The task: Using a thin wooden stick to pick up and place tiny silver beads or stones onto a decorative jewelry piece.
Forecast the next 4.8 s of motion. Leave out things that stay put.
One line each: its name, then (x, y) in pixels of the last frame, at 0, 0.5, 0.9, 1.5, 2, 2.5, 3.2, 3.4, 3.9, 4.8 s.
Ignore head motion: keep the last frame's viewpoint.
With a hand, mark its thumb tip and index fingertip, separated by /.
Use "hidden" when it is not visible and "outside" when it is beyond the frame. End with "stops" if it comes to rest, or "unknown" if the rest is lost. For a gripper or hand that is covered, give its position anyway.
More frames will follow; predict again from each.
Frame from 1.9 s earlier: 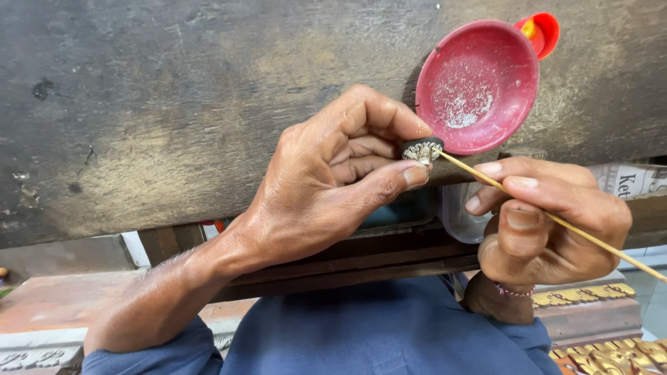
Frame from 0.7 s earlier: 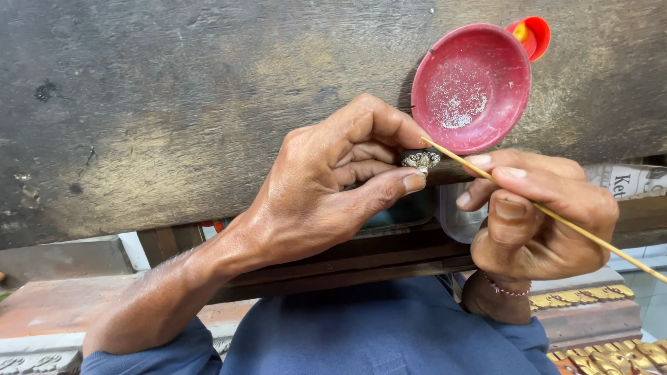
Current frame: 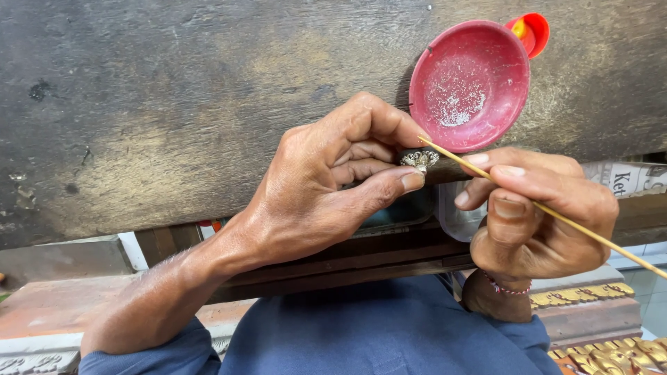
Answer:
right hand: (510, 194)/(510, 175) (510, 194)/(511, 172) (513, 192)/(510, 170) (519, 194)/(517, 171) (530, 193)/(528, 178) (516, 191)/(518, 174) (517, 190)/(516, 170) (514, 189)/(513, 172) (519, 191)/(518, 171) (520, 193)/(513, 179)

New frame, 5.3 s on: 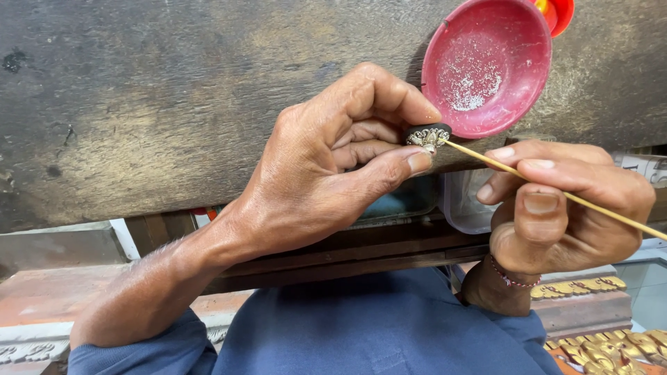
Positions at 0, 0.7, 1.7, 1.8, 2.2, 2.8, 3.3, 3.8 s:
silver filigree jewelry piece on dark round base: (428, 135) (429, 139) (429, 138) (429, 139) (429, 138) (430, 138) (436, 171) (436, 170)
left hand: (429, 161)/(428, 123) (430, 163)/(432, 119) (428, 164)/(430, 121) (429, 162)/(430, 122) (430, 164)/(431, 120) (432, 163)/(432, 119) (431, 191)/(444, 158) (432, 190)/(446, 159)
right hand: (544, 182)/(534, 169) (537, 185)/(534, 170) (541, 186)/(531, 168) (541, 184)/(532, 169) (541, 182)/(536, 171) (548, 181)/(539, 173) (553, 192)/(552, 183) (552, 190)/(549, 188)

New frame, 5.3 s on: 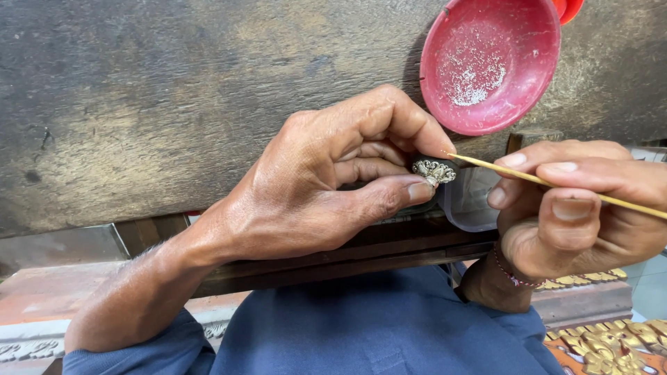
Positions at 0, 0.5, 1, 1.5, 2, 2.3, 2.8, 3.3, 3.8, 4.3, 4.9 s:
silver filigree jewelry piece on dark round base: (434, 171) (434, 171) (434, 170) (434, 168) (435, 169) (433, 159) (432, 156) stops
left hand: (428, 193)/(443, 159) (430, 192)/(444, 157) (429, 193)/(445, 156) (429, 190)/(444, 157) (429, 193)/(443, 155) (429, 182)/(442, 142) (428, 177)/(439, 139) (427, 178)/(439, 137) (428, 178)/(438, 139) (426, 178)/(439, 139) (431, 178)/(438, 133)
right hand: (584, 185)/(561, 177) (582, 182)/(556, 176) (581, 185)/(558, 180) (581, 186)/(558, 181) (578, 186)/(550, 182) (573, 189)/(559, 179) (560, 192)/(548, 179) (555, 187)/(544, 175) (553, 183)/(549, 176) (559, 184)/(551, 176) (570, 186)/(554, 177)

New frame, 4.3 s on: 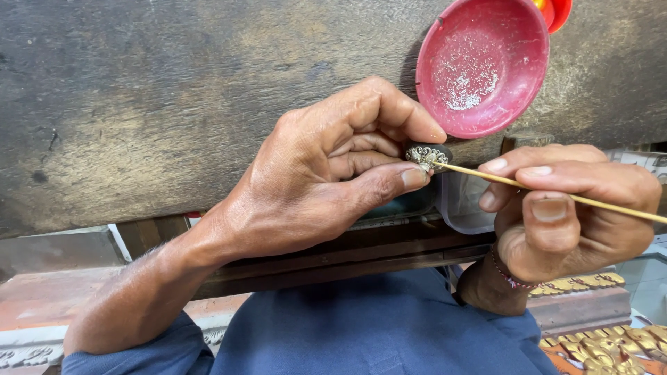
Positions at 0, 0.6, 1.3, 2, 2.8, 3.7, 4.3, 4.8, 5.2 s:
silver filigree jewelry piece on dark round base: (427, 155) (427, 153) (431, 151) (435, 144) (431, 149) (432, 135) (427, 135) (426, 125) (426, 126)
thin wooden stick: (567, 196) (569, 195) (585, 200) (624, 209) (623, 227) (600, 228) (588, 222) (605, 222) (604, 221)
left hand: (423, 178)/(435, 140) (427, 178)/(433, 134) (430, 175)/(434, 134) (431, 171)/(428, 128) (429, 173)/(428, 133) (430, 160)/(425, 121) (424, 161)/(424, 120) (425, 154)/(445, 93) (428, 153)/(441, 102)
right hand: (550, 184)/(543, 176) (560, 185)/(545, 177) (570, 189)/(559, 176) (605, 187)/(592, 150) (585, 177)/(587, 158) (572, 183)/(568, 163) (564, 182)/(566, 168) (577, 185)/(571, 150) (582, 191)/(575, 151)

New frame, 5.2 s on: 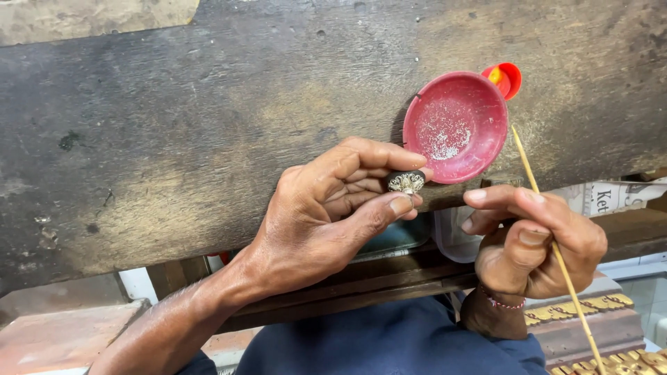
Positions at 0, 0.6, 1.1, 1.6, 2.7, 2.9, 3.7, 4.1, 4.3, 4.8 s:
silver filigree jewelry piece on dark round base: (406, 182) (418, 185) (425, 192) (422, 234) hidden hidden hidden hidden hidden hidden
thin wooden stick: (558, 253) (552, 248) (536, 227) (534, 230) (480, 310) (539, 279) (528, 309) (448, 305) (435, 316) (482, 335)
left hand: (410, 204)/(417, 164) (401, 205)/(427, 164) (398, 208)/(439, 164) (426, 268)/(440, 213) (444, 306)/(477, 284) (444, 307)/(458, 272) (427, 283)/(435, 258) (429, 295)/(448, 286) (452, 332)/(485, 287) (429, 297)/(463, 260)
right hand: (536, 229)/(531, 195) (529, 226)/(526, 197) (515, 222)/(514, 200) (522, 208)/(507, 190) (450, 324)/(420, 295) (461, 277)/(412, 272) (468, 287)/(461, 264) (413, 329)/(394, 293) (386, 340)/(380, 303) (415, 343)/(411, 324)

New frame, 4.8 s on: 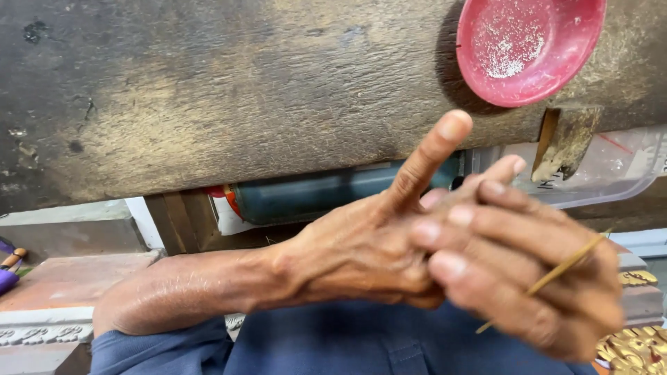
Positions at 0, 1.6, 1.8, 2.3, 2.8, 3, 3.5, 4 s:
silver filigree jewelry piece on dark round base: hidden (467, 212) (417, 79) (373, 16) outside outside (409, 31) (422, 37)
thin wooden stick: (545, 280) (624, 315) (614, 281) (593, 252) (586, 242) (613, 206) (649, 165) (651, 164)
left hand: (469, 239)/(516, 198) (466, 217)/(515, 187) (419, 134)/(435, 44) outside outside outside (400, 77)/outside (416, 75)/outside
right hand: (452, 288)/(450, 265) (602, 210)/(597, 195) (655, 241)/(627, 166) (633, 212)/(600, 155) (624, 216)/(597, 152) (623, 201)/(585, 148) (633, 175)/(588, 141) (632, 162)/(579, 141)

